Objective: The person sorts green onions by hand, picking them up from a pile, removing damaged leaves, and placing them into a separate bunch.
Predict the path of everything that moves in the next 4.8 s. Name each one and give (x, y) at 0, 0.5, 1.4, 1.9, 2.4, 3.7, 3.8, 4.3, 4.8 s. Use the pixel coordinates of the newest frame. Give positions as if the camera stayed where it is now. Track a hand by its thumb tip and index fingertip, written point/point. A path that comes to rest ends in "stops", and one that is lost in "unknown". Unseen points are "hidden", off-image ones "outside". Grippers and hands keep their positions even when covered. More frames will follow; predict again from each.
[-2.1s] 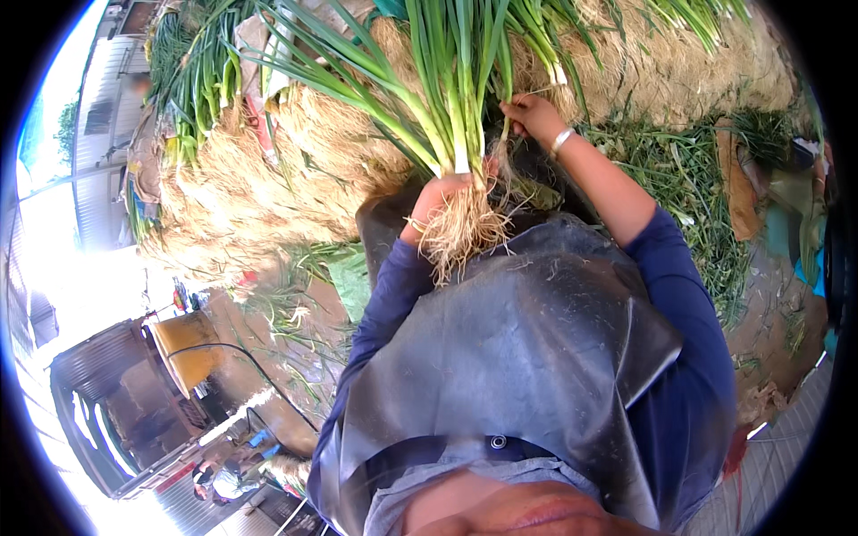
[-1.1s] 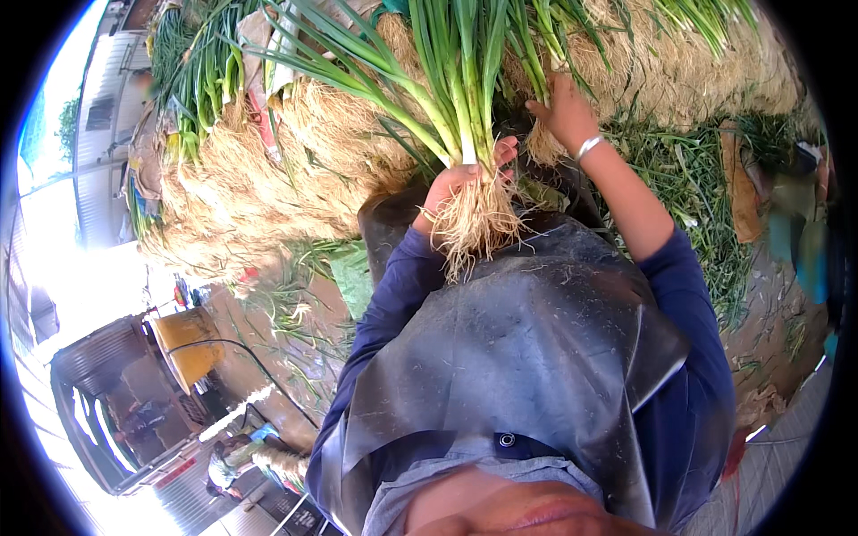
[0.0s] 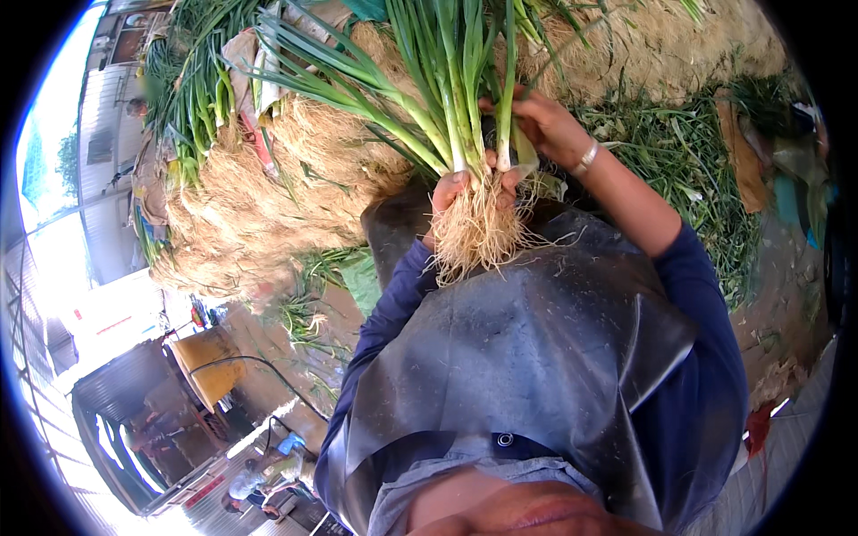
large bunch of green onions: (459, 107) (445, 115) (413, 116) (436, 98) (475, 100) (462, 74) (453, 78) (469, 93) (471, 108)
left hand: (457, 176)/(493, 161) (443, 180)/(479, 161) (443, 198)/(475, 148) (475, 153)/(493, 135) (506, 157)/(523, 139) (468, 165)/(514, 146) (463, 166)/(511, 147) (508, 165)/(535, 152) (500, 169)/(522, 158)
right hand: (516, 104)/(501, 101) (644, 192)/(647, 192) (615, 140)/(617, 130) (534, 98)/(522, 96) (568, 103)/(561, 117) (596, 122)/(595, 137) (602, 124)/(600, 134) (524, 108)/(539, 93) (540, 118)/(554, 122)

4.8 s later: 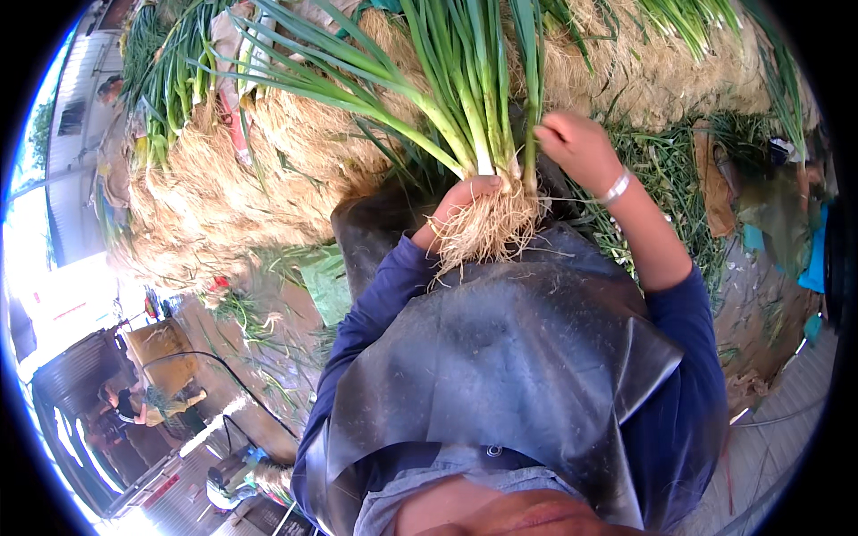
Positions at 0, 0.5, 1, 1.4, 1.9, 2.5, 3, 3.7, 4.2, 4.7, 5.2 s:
large bunch of green onions: (476, 114) (477, 115) (483, 115) (487, 119) (488, 115) (472, 109) (399, 226) (287, 381) (256, 434) (322, 381) (348, 334)
left hand: (498, 180)/(519, 171) (497, 181)/(518, 175) (499, 178)/(519, 171) (493, 182)/(514, 173) (500, 177)/(519, 166) (492, 175)/(518, 168) (456, 200)/(495, 189) (272, 407)/(274, 387) (282, 412)/(267, 416) (355, 341)/(338, 341) (376, 316)/(383, 320)
right hand: (541, 134)/(553, 139) (524, 132)/(530, 125) (609, 157)/(604, 164) (513, 111)/(519, 124) (550, 183)/(558, 190) (546, 174)/(538, 148) (528, 182)/(518, 161) (571, 153)/(566, 147) (604, 145)/(601, 141) (625, 153)/(623, 151) (628, 206)/(640, 180)

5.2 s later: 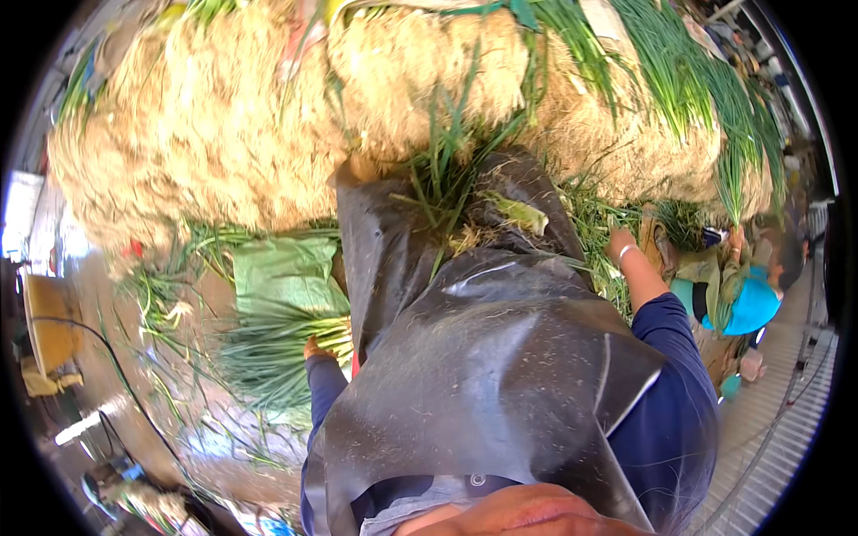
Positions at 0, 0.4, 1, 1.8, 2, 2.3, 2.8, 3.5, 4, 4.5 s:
large bunch of green onions: (284, 342) (289, 324) stops
bunch of green onions: hidden (589, 58) (621, 98) (566, 147) (562, 145) (562, 143) (583, 136) (556, 106) (537, 103) (543, 126)
left hand: (312, 331)/(315, 339) (312, 317)/(317, 313) (427, 141)/(424, 134) (573, 194)/(569, 197) (559, 198)/(552, 197) (560, 191)/(548, 183) (563, 203)/(555, 180) (563, 151)/(569, 145) (548, 150)/(558, 159) (554, 175)/(548, 173)
right hand: (604, 247)/(614, 229) (602, 109)/(631, 97) (624, 149)/(630, 144) (566, 147)/(562, 152) (567, 139)/(571, 144) (584, 215)/(578, 217) (578, 180)/(575, 177) (592, 159)/(590, 149) (591, 124)/(595, 132) (586, 155)/(581, 161)

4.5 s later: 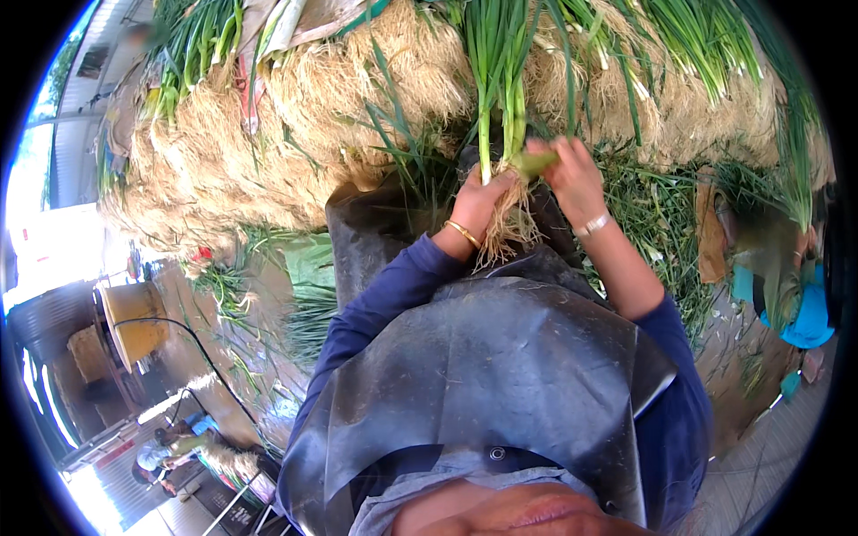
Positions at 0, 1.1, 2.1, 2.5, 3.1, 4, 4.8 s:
bunch of green onions: (496, 114) (499, 129) (511, 146) (521, 135) (487, 107) (503, 119) (499, 117)
left hand: (511, 174)/(510, 170) (502, 195)/(508, 198) (506, 193)/(525, 196) (512, 180)/(536, 197) (516, 199)/(528, 190) (522, 184)/(535, 187) (491, 175)/(526, 181)
right hand: (558, 140)/(553, 148) (553, 183)/(548, 186) (562, 213)/(548, 215) (539, 212)/(533, 211) (624, 140)/(623, 137) (539, 138)/(545, 149) (586, 199)/(581, 208)

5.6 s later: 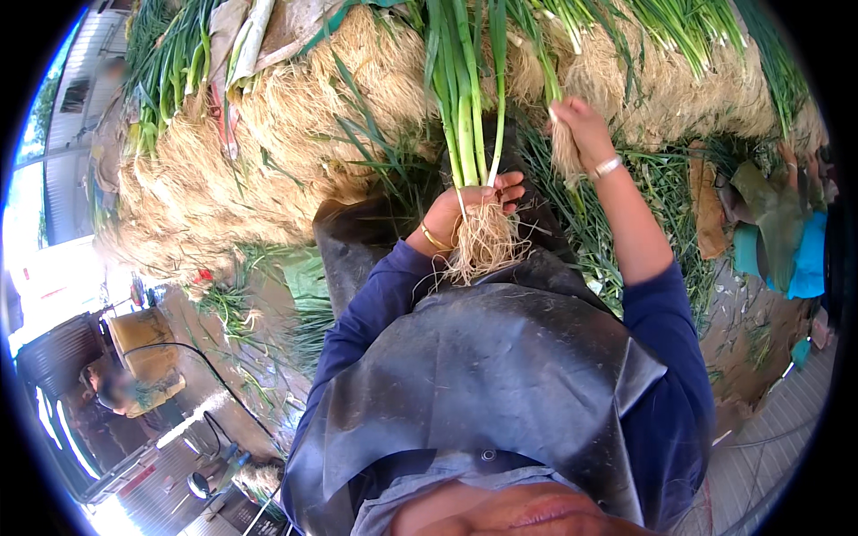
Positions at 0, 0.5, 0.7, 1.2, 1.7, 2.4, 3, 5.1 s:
bunch of green onions: (468, 121) (483, 130) (489, 135) (487, 117) (458, 120) (463, 122) (460, 123) (473, 133)
small clump of untrimmed green onions: hidden hidden hidden (580, 18) (580, 18) (594, 88) (601, 101) (601, 101)
left hand: (493, 189)/(507, 182) (502, 195)/(510, 193) (503, 197)/(510, 193) (483, 187)/(505, 194) (456, 208)/(485, 193) (463, 189)/(498, 178) (471, 190)/(502, 185) (465, 206)/(497, 195)
right hand: (555, 107)/(555, 118) (532, 173)/(543, 178) (564, 208)/(566, 218) (519, 172)/(509, 166) (588, 142)/(598, 117) (619, 154)/(630, 139) (548, 147)/(555, 144) (595, 217)/(597, 214)

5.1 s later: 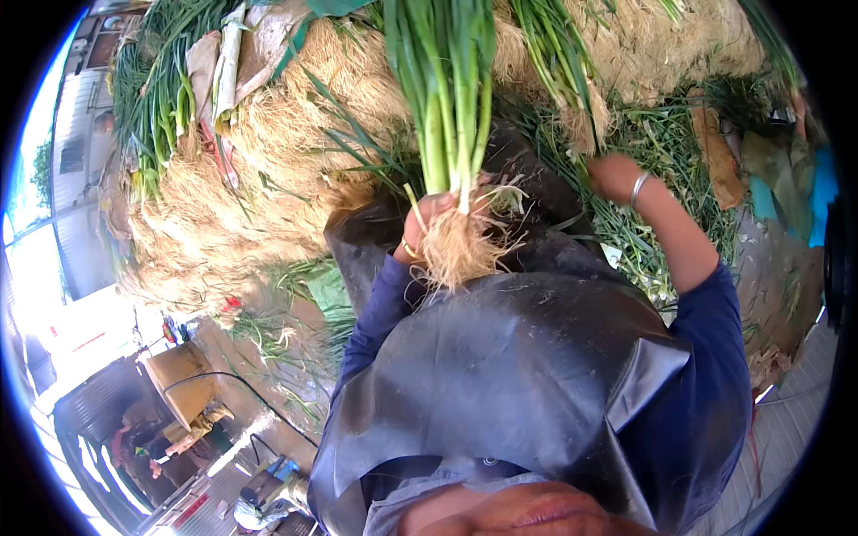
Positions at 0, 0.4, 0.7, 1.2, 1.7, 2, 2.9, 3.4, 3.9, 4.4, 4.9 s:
bunch of green onions: (449, 121) (447, 126) (453, 126) (468, 124) (470, 125) (451, 121) (474, 126) (465, 134) (464, 140) (471, 140) (480, 142)
left hand: (455, 194)/(488, 177) (463, 185)/(483, 182) (467, 185)/(491, 173) (471, 179)/(502, 174) (465, 186)/(496, 182) (466, 189)/(491, 165) (478, 184)/(503, 181) (455, 194)/(497, 179) (454, 191)/(496, 183) (475, 197)/(510, 194) (478, 195)/(512, 200)
right hand: (598, 182)/(599, 178) (563, 130)/(570, 117) (537, 98)/(547, 82) (499, 129)/(498, 131) (635, 230)/(639, 226) (559, 109)/(566, 94) (576, 222)/(582, 227) (497, 113)/(509, 116) (575, 196)/(586, 197) (507, 143)/(525, 149) (545, 225)/(556, 224)

